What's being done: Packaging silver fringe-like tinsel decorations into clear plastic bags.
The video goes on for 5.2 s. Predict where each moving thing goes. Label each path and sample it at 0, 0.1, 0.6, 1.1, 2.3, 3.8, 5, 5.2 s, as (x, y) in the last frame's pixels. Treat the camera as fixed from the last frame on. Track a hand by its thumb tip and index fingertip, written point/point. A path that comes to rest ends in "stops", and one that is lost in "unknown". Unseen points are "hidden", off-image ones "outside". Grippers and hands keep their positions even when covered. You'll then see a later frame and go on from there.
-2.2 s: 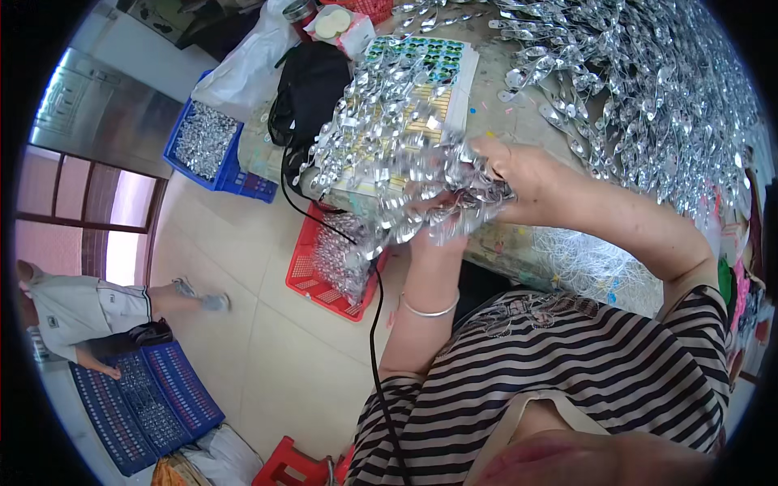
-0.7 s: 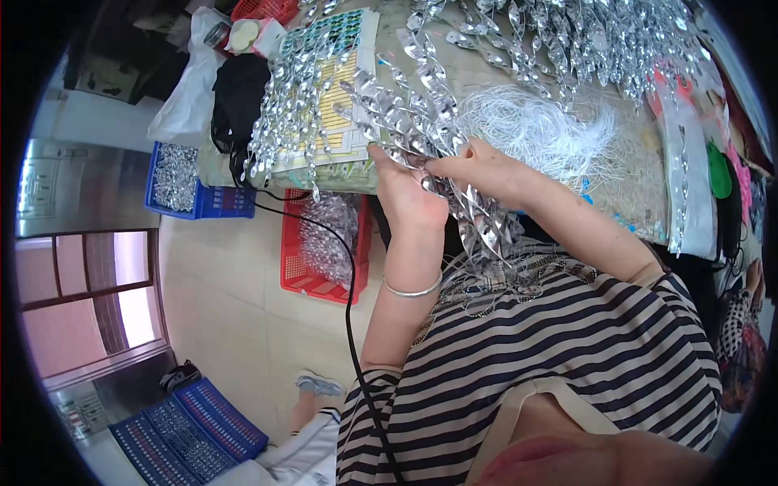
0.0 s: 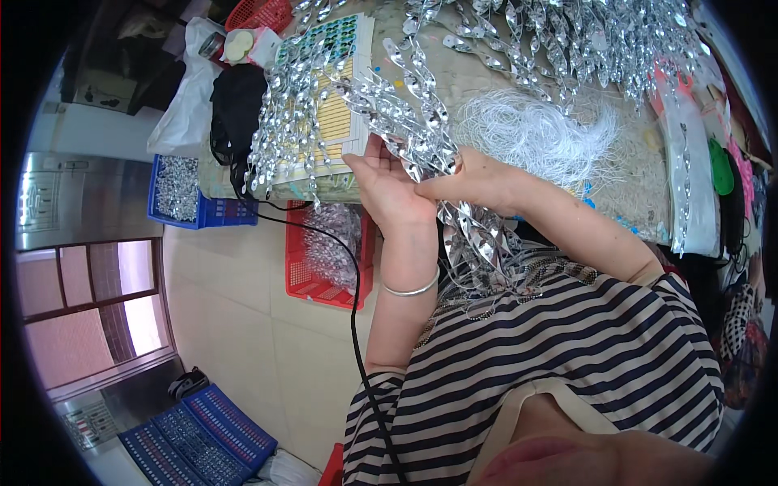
bundle of twisted silver tinsel strips: (438, 168) (439, 166) (442, 179) (452, 187) (462, 203) (466, 204) (478, 202) (480, 203)
left hand: (341, 153)/(378, 128) (343, 153)/(381, 129) (428, 149)/(428, 132) (438, 153)/(451, 149) (457, 177)/(454, 155) stops
right hand: (418, 190)/(415, 182) (420, 189)/(417, 184) (421, 189)/(419, 187) (453, 185)/(444, 171) (490, 184)/(480, 197) (523, 149)/(504, 157) (486, 181)/(466, 170) (492, 180)/(479, 172)

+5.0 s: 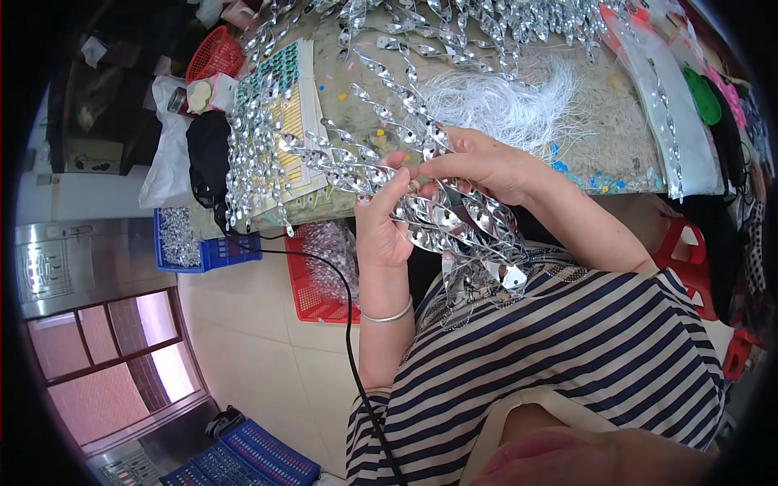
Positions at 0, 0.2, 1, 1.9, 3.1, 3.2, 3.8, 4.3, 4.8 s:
bundle of twisted silver tinsel strips: (425, 194) (427, 194) (423, 192) (427, 186) (423, 180) (422, 180) (426, 177) (410, 204) (414, 185)
left hand: (401, 176)/(398, 157) (403, 175)/(398, 156) (406, 172)/(397, 152) (404, 177)/(394, 164) (398, 168)/(406, 162) (394, 170)/(409, 160) (394, 182)/(405, 166) (386, 185)/(388, 170) (401, 162)/(404, 142)
right hand: (420, 170)/(406, 165) (426, 168)/(416, 163) (409, 200)/(413, 169) (417, 190)/(423, 157) (412, 204)/(422, 165) (412, 201)/(423, 163) (421, 184)/(434, 156) (405, 224)/(393, 192) (413, 204)/(428, 211)

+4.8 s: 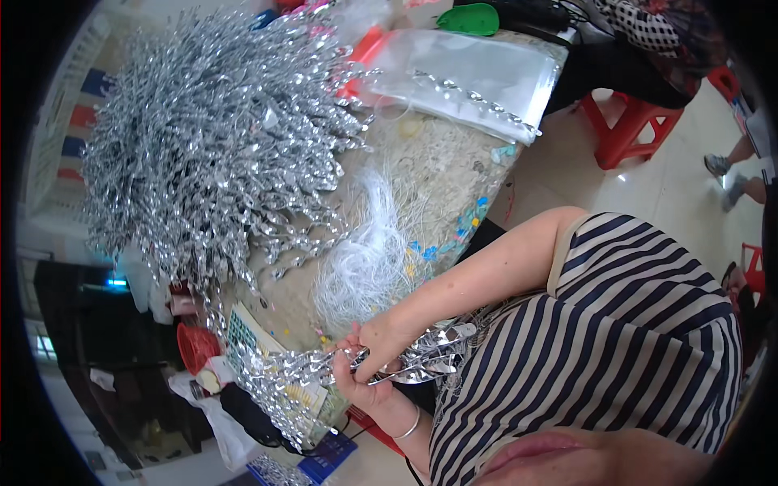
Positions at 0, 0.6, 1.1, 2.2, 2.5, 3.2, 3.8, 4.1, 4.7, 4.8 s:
bundle of twisted silver tinsel strips: (359, 362) (350, 363) (349, 358) (354, 366) (359, 390) (360, 405) (365, 404) (364, 407) stops
clear plastic bag with red strip: (462, 83) (453, 78) (452, 68) (274, 112) (228, 320) (291, 351) (281, 362) (280, 374) (268, 372) (266, 366)
clear plastic bag with red strip: hidden hidden hidden hidden hidden (317, 301) (307, 325) (291, 348) (275, 344) (277, 348)
left hand: (338, 358)/(333, 341) (319, 360)/(320, 361) (322, 352)/(326, 357) (328, 357)/(318, 352) (332, 385)/(315, 361) (341, 404)/(333, 383) (347, 395)/(338, 392) (345, 398)/(338, 396) (348, 400)/(336, 397) (349, 404)/(335, 400)
right hand: (363, 378)/(384, 365) (475, 76)/(492, 55) (488, 70)/(492, 67) outside (186, 185)/(187, 183) (221, 313)/(220, 314) (223, 342)/(216, 343) (248, 318)/(242, 305) (347, 355)/(305, 351) (339, 350)/(306, 352)

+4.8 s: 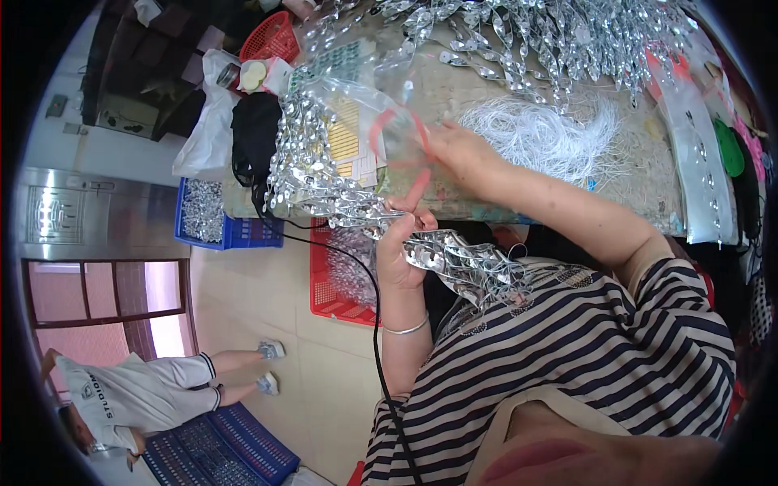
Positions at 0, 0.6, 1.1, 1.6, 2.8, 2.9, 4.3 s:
bundle of twisted silver tinsel strips: (413, 243) (399, 247) (449, 217) (507, 181) (638, 205) (638, 206) (609, 222)
clear plastic bag with red strip: (365, 103) (439, 134) (462, 122) (462, 122) (454, 127) (453, 128) (432, 105)
clear plastic bag with red strip: (383, 103) (439, 146) (463, 143) stops
left hand: (410, 219)/(398, 202) (362, 222)/(364, 215) (457, 186)/(448, 167) (539, 162)/(531, 160) (480, 180)/(466, 162) (479, 180)/(467, 162) (443, 153)/(442, 151)
right hand: (439, 166)/(412, 135) (508, 159)/(473, 126) (472, 263)/(450, 191) (510, 239)/(504, 205) (628, 257)/(630, 221) (626, 259)/(628, 225) (608, 270)/(607, 243)

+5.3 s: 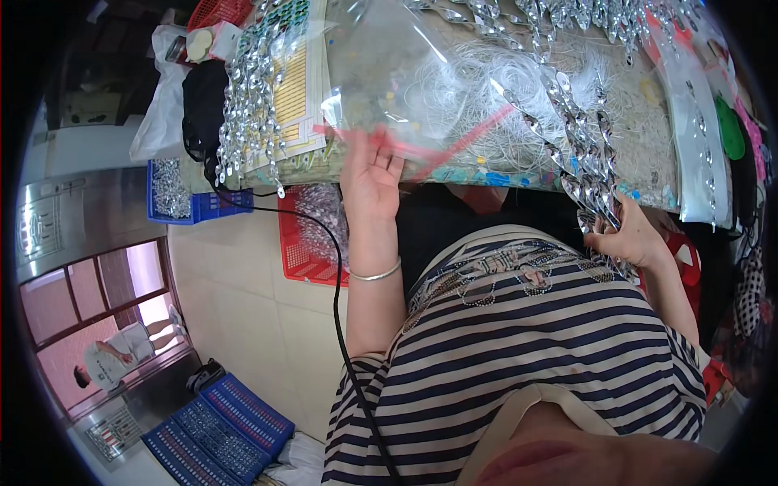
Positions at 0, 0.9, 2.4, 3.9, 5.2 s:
bundle of twisted silver tinsel strips: (590, 176) (589, 184) (590, 192) (582, 191) (584, 198)
clear plastic bag with red strip: (383, 79) (377, 113) (122, 135) (313, 18) (411, 92)
left hand: (346, 136)/(361, 127) (382, 171)/(335, 172) (165, 99)/(157, 99) (345, 49)/(350, 13) (453, 158)/(444, 134)

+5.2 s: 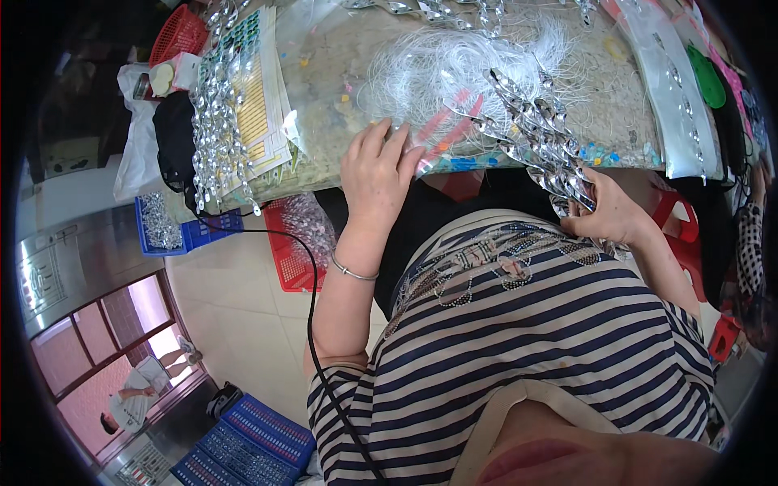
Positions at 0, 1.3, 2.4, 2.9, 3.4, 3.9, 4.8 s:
bundle of twisted silver tinsel strips: (559, 170) (558, 168) (541, 152) (524, 155) (539, 147) (527, 142) (518, 149)
clear plastic bag with red strip: (365, 91) (364, 93) (373, 82) (372, 76) (369, 65) (384, 81) (365, 95)
left hand: (416, 150)/(403, 128) (388, 145)/(386, 131) (404, 89)/(402, 82) (410, 87)/(408, 72) (458, 103)/(465, 78) (436, 125)/(420, 85) (409, 133)/(395, 109)
right hand: (565, 225)/(564, 195) (566, 222)/(569, 200) (559, 201)/(560, 183) (559, 201)/(557, 184) (553, 190)/(552, 175) (558, 186)/(549, 163) (557, 193)/(547, 173)

